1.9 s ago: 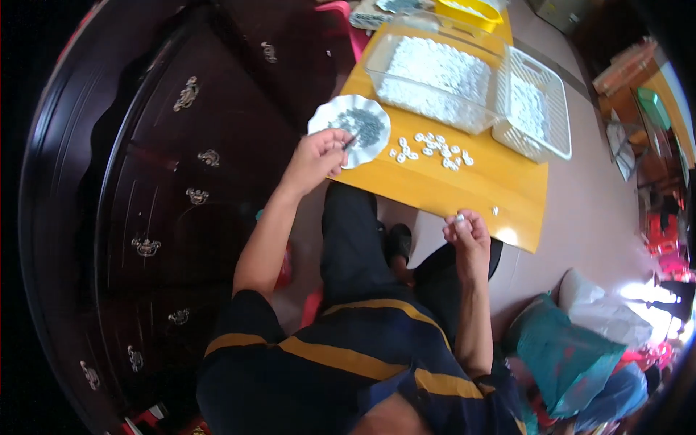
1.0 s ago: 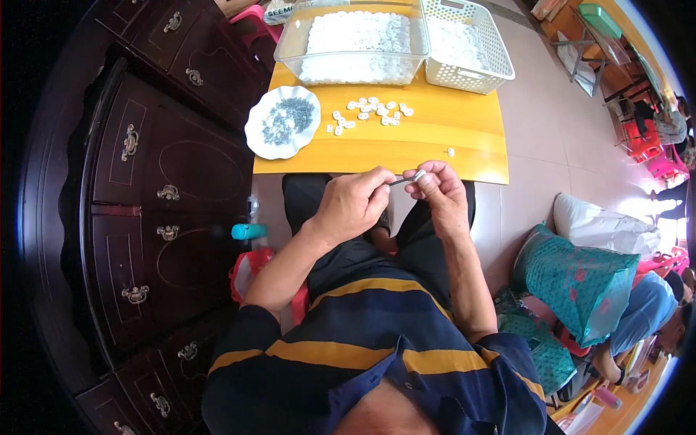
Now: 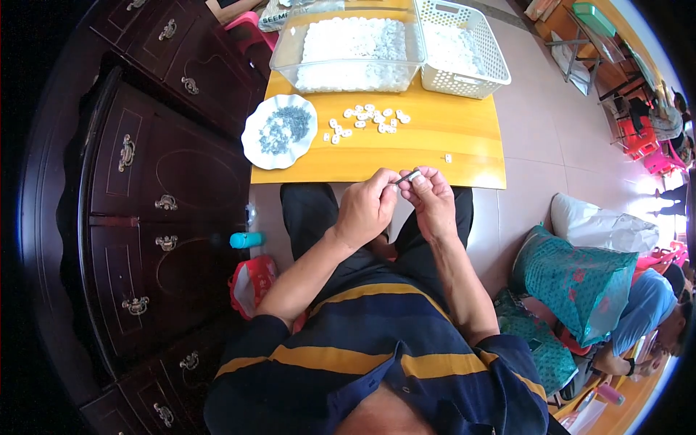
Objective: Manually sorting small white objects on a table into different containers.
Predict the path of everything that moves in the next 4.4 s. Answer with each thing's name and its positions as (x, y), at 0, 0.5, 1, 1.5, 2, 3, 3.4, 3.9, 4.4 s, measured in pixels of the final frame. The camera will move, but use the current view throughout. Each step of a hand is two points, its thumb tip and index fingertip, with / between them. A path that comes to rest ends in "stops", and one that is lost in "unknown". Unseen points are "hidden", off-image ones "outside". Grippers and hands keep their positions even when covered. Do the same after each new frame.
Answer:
thin black pick tool: (401, 179) (392, 149) (400, 138) (391, 142) stops
white oval plastic piece: (413, 176) (425, 171) (445, 191) (460, 188) (462, 193) (464, 189) (460, 192) stops
small white plastic insert: (447, 158) (447, 158) (447, 158) (447, 158) hidden hidden (453, 174) (456, 178) hidden
left hand: (394, 186)/(396, 180) (385, 155)/(385, 151) (393, 141)/(391, 138) (443, 160)/(445, 150) (449, 163)/(445, 156) (446, 158)/(444, 152) (451, 169)/(449, 168) (451, 170)/(449, 173) (457, 176)/(453, 177)
right hand: (419, 175)/(416, 171) (426, 171)/(426, 167) (447, 189)/(446, 187) (462, 188)/(462, 185) (463, 192)/(463, 189) (466, 190)/(465, 186) (465, 193)/(463, 189) (465, 195)/(463, 187) (461, 194)/(455, 191)

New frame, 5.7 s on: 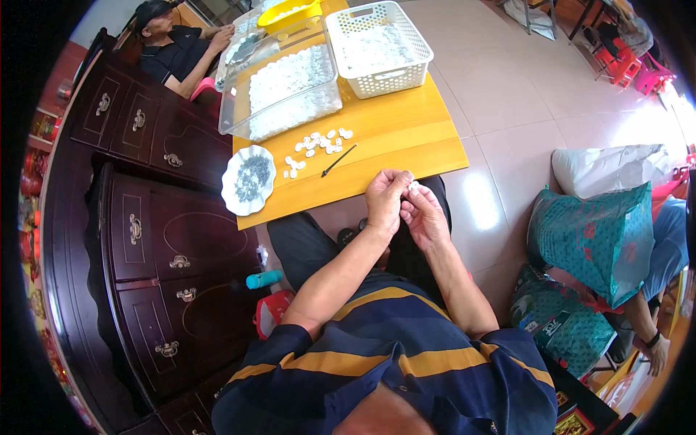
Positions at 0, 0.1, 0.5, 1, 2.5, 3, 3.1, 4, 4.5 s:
white oval plastic piece: (413, 186) (414, 186) (411, 190) (399, 202) (385, 70) hidden hidden hidden hidden
left hand: (408, 175)/(403, 178) (409, 176)/(405, 179) (405, 181)/(404, 184) (394, 202)/(399, 196) (344, 189)/(347, 184) (342, 166)/(337, 160) (340, 165)/(337, 163) (339, 179)/(337, 176) (325, 183)/(324, 183)
right hand: (415, 190)/(414, 188) (416, 190)/(415, 188) (414, 192)/(413, 191) (405, 202)/(402, 202) (388, 74)/(394, 77) (367, 142)/(370, 133) (363, 147)/(365, 138) (354, 176)/(352, 172) (348, 161)/(347, 161)

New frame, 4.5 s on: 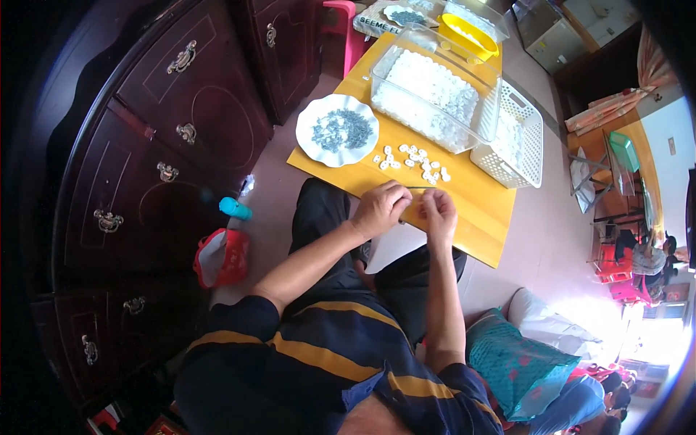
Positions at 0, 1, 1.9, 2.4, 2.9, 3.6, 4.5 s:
white oval plastic piece: (436, 176) (438, 175) (428, 201) (420, 222) (419, 223) (415, 227) (424, 244)
left hand: (407, 198)/(405, 198) (400, 197)/(397, 197) (410, 200)/(407, 198) (414, 213)/(412, 211) (414, 218)/(412, 216) (411, 221)/(411, 218) (382, 170)/(380, 165)
right hand: (428, 195)/(427, 193) (441, 176)/(442, 173) (433, 202)/(431, 198) (421, 223)/(422, 217) (417, 226)/(419, 222) (414, 226)/(415, 224) (423, 243)/(423, 241)

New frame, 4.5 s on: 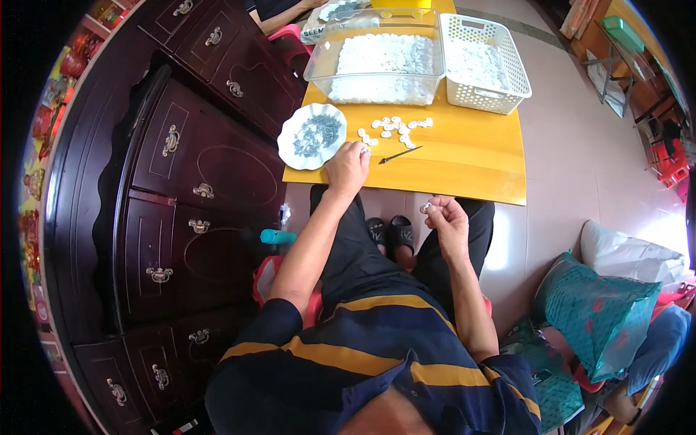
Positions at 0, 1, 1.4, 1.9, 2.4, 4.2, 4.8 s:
white oval plastic cover: (365, 147) (417, 197) (418, 199) (422, 204) (421, 205) (428, 209) (429, 213)
left hand: (368, 153)/(364, 149) (418, 201)/(424, 194) (417, 204)/(421, 194) (420, 208)/(425, 198) (419, 207)/(424, 200) (425, 212)/(429, 204) (430, 221)/(436, 205)

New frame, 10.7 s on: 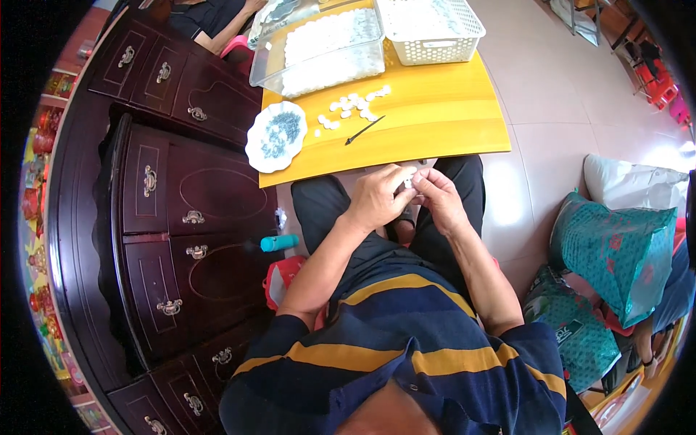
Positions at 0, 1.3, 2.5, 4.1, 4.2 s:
left hand: (414, 187)/(414, 169) (402, 193)/(402, 175) (357, 121)/(355, 119) (353, 126)/(349, 126) (351, 124)/(347, 123)
right hand: (418, 176)/(413, 181) (435, 14)/(440, 6) (204, 341)/(202, 299) outside outside

